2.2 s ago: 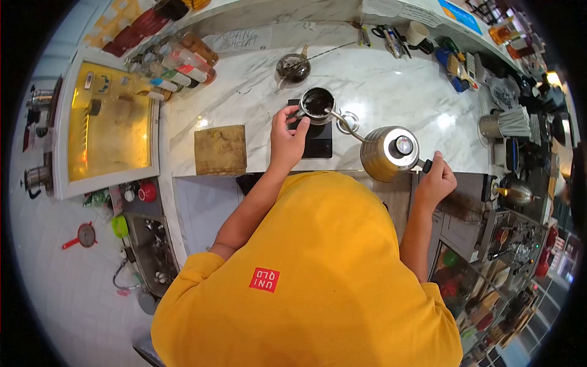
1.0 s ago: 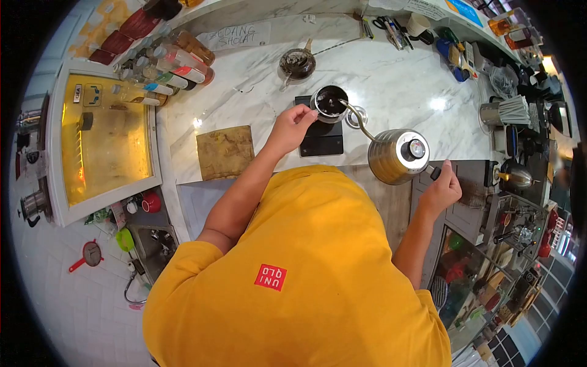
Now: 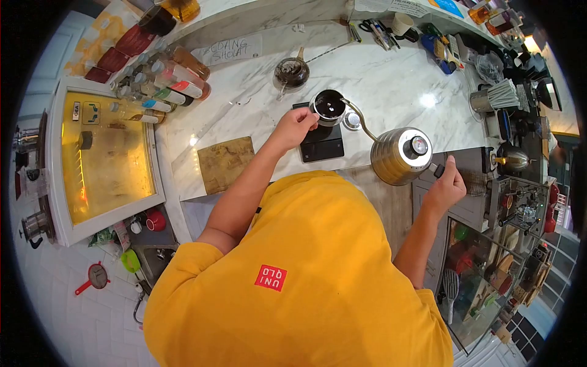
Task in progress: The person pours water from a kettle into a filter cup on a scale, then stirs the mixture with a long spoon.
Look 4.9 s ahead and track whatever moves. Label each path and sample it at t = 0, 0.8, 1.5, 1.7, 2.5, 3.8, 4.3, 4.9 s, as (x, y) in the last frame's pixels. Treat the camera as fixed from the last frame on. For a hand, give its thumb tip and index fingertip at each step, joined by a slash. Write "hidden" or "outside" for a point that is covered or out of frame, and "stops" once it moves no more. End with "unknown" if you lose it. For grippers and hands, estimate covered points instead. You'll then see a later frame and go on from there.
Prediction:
steel gooseneck kettle: (402, 156) (407, 157) (404, 162) (404, 158) (406, 164) (408, 166) (403, 159) (410, 164)
right hand: (452, 157)/(443, 178) (460, 161)/(446, 181) (458, 167)/(445, 186) (458, 163)/(445, 183) (457, 169)/(444, 187) (459, 171)/(445, 190) (457, 162)/(444, 184) (466, 168)/(450, 196)

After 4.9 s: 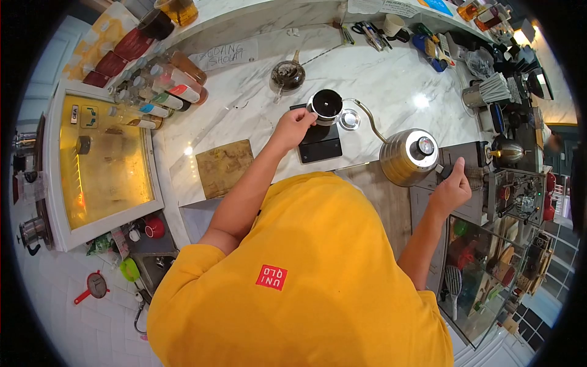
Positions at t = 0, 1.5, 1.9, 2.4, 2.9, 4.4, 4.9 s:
steel gooseneck kettle: (409, 157) (400, 157) (412, 153) (404, 156) (408, 154) (406, 131) (406, 123)
right hand: (463, 157)/(450, 186) (454, 155)/(442, 180) (466, 156)/(454, 182) (458, 153)/(446, 179) (457, 148)/(447, 173) (445, 115)/(443, 140) (444, 106)/(441, 129)

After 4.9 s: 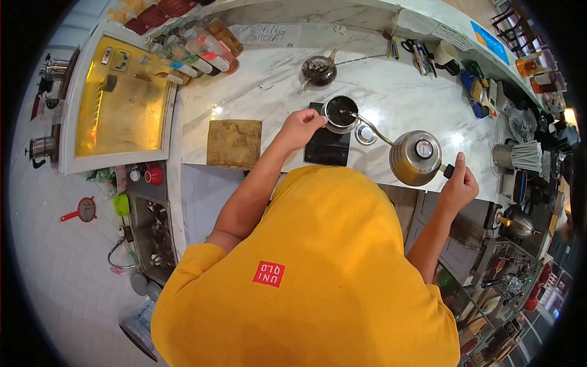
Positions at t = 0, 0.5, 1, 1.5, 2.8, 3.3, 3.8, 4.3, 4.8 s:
right hand: (462, 155)/(451, 178) (467, 152)/(454, 174) (461, 147)/(451, 171) (462, 146)/(451, 169) (464, 147)/(453, 171) (466, 142)/(453, 166) (473, 142)/(457, 167) (470, 145)/(455, 169) (467, 143)/(452, 168)

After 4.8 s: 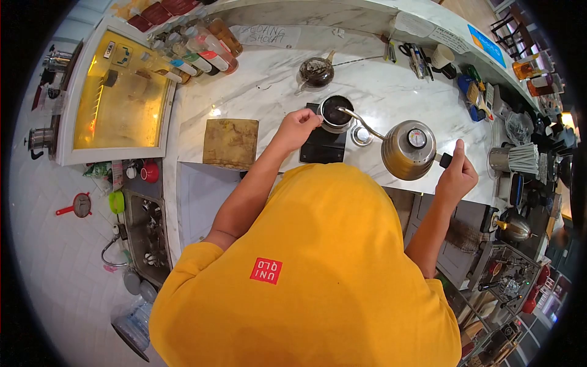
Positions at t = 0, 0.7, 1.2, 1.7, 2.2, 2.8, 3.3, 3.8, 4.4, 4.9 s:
right hand: (462, 140)/(447, 166) (461, 137)/(449, 165) (461, 137)/(449, 162) (462, 135)/(449, 162) (457, 133)/(445, 158) (455, 131)/(444, 156) (457, 135)/(446, 161) (456, 132)/(444, 157) (459, 140)/(446, 164) (461, 154)/(444, 177)

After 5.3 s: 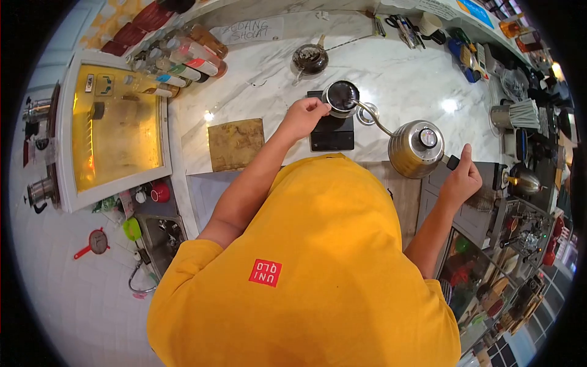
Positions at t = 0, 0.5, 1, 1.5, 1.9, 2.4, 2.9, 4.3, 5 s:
steel gooseneck kettle: (416, 149) (410, 148) (402, 157) (401, 165) stops
right hand: (469, 145)/(457, 172) (469, 152)/(454, 182) (461, 166)/(442, 192) (459, 172)/(440, 198) (458, 173)/(439, 198) (460, 177)/(440, 201) (461, 171)/(441, 198) (457, 170)/(439, 192) (459, 176)/(442, 202)

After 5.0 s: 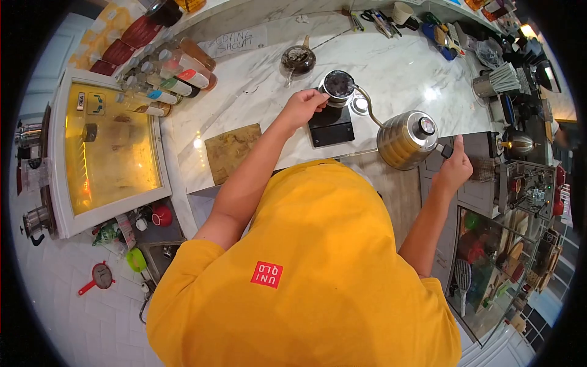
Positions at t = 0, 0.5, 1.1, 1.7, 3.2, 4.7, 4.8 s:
steel gooseneck kettle: (407, 139) (411, 136) (405, 152) (329, 170) (208, 155) (245, 132) (245, 132)
left hand: (326, 96)/(326, 102) (331, 128)/(325, 122) (383, 152)/(355, 128) (303, 169)/(275, 152) (196, 155)/(195, 150) (327, 108)/(311, 103) (327, 106)/(312, 101)
right hand: (461, 137)/(453, 165) (459, 128)/(453, 148) (436, 128)/(437, 151) (372, 132)/(381, 158) (249, 132)/(256, 144) (342, 40)/(344, 40) (335, 35)/(337, 37)

